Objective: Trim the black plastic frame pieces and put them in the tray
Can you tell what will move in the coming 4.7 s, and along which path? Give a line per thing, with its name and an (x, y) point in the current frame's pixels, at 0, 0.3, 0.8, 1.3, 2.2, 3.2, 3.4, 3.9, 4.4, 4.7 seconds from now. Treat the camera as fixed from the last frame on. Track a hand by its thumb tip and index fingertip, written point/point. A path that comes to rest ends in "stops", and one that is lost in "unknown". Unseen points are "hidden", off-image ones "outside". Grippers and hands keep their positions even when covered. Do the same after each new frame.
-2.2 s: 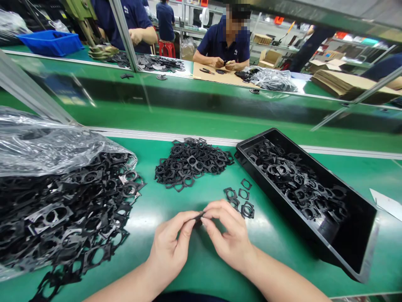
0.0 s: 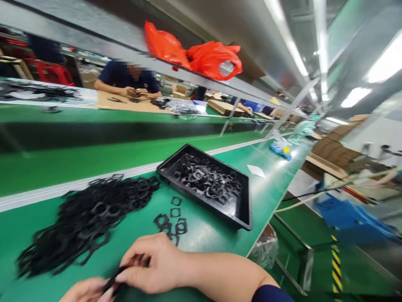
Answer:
black plastic frame piece: (114, 282) (118, 271) (116, 274) (115, 276) (114, 272) (117, 266) (115, 270) (113, 278) (111, 284) (112, 282)
right hand: (110, 285)/(123, 271) (124, 264)/(122, 270) (122, 272)/(116, 273) (123, 272)/(117, 279) (128, 267)/(117, 274) (114, 267)/(119, 274) (119, 265)/(123, 272) (118, 271)/(124, 266) (118, 277)/(119, 253) (116, 280)/(117, 270)

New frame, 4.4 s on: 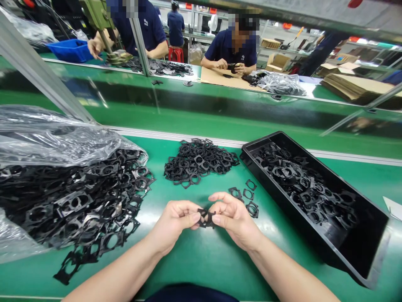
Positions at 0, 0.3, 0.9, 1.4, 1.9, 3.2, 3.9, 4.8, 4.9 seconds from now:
left hand: (204, 215)/(205, 214) (205, 213)/(205, 212) (210, 218)/(206, 223) (208, 215)/(206, 217) (207, 217)/(200, 220) (206, 211)/(198, 217) (207, 217)/(201, 220) (204, 210)/(199, 212) (205, 209)/(200, 211)
right hand: (213, 218)/(210, 201) (210, 218)/(207, 211) (213, 222)/(210, 220) (210, 218)/(209, 218) (211, 215)/(210, 218) (211, 215)/(212, 215) (211, 219)/(210, 215) (209, 217)/(211, 219) (208, 216)/(211, 218)

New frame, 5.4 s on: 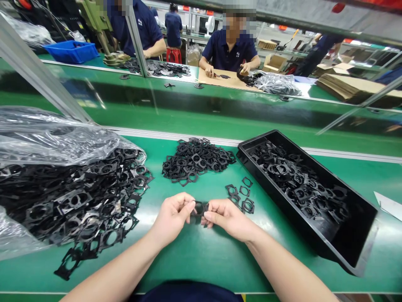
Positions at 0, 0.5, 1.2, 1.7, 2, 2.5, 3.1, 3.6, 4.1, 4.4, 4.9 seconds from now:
black plastic frame piece: hidden hidden hidden hidden hidden (148, 178) (206, 212) (206, 217) (205, 209) stops
left hand: (198, 202)/(195, 209) (199, 204)/(198, 208) (201, 212)/(202, 205) (197, 211)/(200, 205) (158, 189)/(159, 182) (148, 182)/(154, 175) (208, 220)/(213, 217) (205, 214)/(212, 210) (203, 218)/(209, 202) (203, 219)/(209, 202) (205, 209)/(208, 206)
right hand: (203, 213)/(207, 222) (204, 206)/(204, 212) (212, 208)/(215, 207) (227, 185)/(229, 181) (228, 188)/(232, 188) (216, 194)/(222, 196) (211, 213)/(210, 213) (209, 223)/(209, 224) (209, 211)/(208, 213) (208, 210)/(208, 214) (207, 209)/(209, 210)

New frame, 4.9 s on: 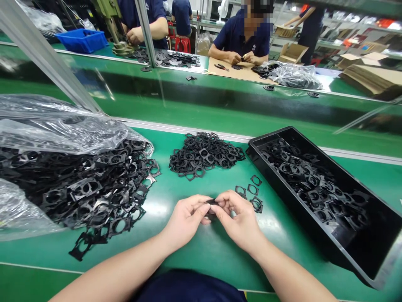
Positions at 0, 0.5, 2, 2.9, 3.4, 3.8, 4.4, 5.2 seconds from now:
left hand: (212, 205)/(216, 203) (208, 202)/(212, 199) (207, 211)/(216, 202) (209, 199)/(206, 197) (208, 203)/(209, 198) (208, 206)/(211, 200) (212, 209)/(215, 205) (207, 204)/(209, 199)

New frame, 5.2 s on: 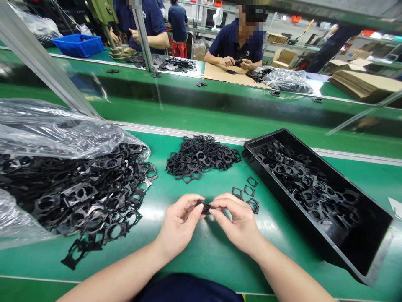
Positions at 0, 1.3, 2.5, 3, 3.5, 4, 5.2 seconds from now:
left hand: (203, 207)/(205, 201) (201, 215)/(207, 206) (206, 207)/(203, 207) (206, 204)/(206, 208) stops

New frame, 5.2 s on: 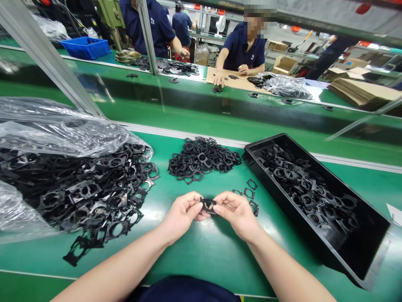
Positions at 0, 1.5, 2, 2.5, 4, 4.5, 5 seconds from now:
black plastic frame piece: (208, 206) (206, 206) (214, 216) (217, 198) hidden hidden hidden
black plastic frame piece: hidden hidden hidden hidden (136, 230) (203, 220) (201, 203)
thin black ring frame: hidden hidden hidden hidden (232, 203) (225, 206) (212, 211)
right hand: (214, 208)/(214, 205) (211, 209)/(213, 209) (217, 219)/(214, 210) (225, 194)/(228, 197) (235, 200)/(230, 199) (220, 201)/(224, 201) (204, 218)/(216, 221)

